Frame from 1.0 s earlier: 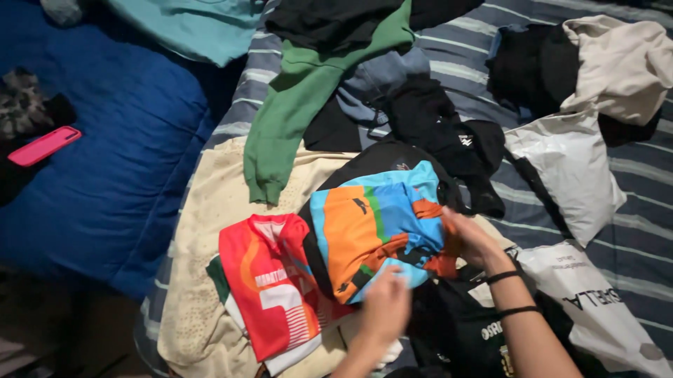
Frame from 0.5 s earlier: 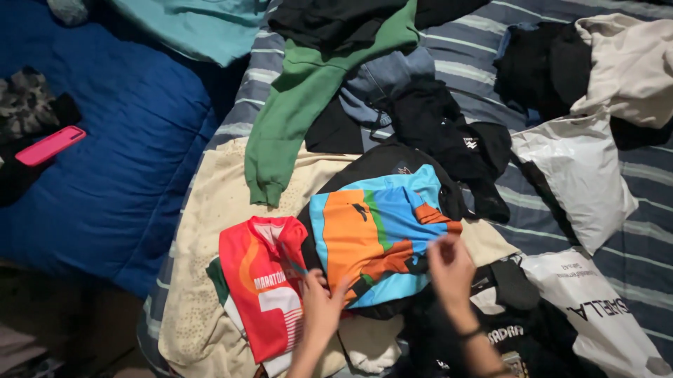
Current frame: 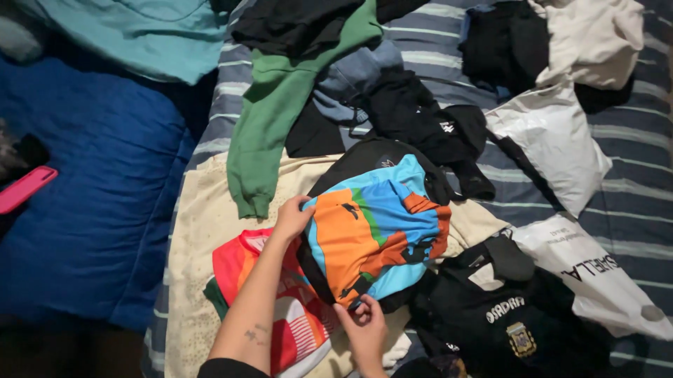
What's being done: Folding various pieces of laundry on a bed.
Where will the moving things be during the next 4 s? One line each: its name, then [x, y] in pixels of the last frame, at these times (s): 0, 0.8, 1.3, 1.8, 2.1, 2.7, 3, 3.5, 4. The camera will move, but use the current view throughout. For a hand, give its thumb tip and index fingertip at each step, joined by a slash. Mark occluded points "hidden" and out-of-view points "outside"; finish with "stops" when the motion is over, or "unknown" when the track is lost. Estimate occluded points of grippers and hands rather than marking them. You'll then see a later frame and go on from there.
light blue and orange marathon shirt: [376, 231] [410, 227] [478, 370] hidden hidden hidden hidden hidden outside
left hand: [314, 206]/[309, 197] [305, 141]/[299, 158] unknown
right hand: [341, 304]/[359, 295] [555, 231]/[560, 214] unknown

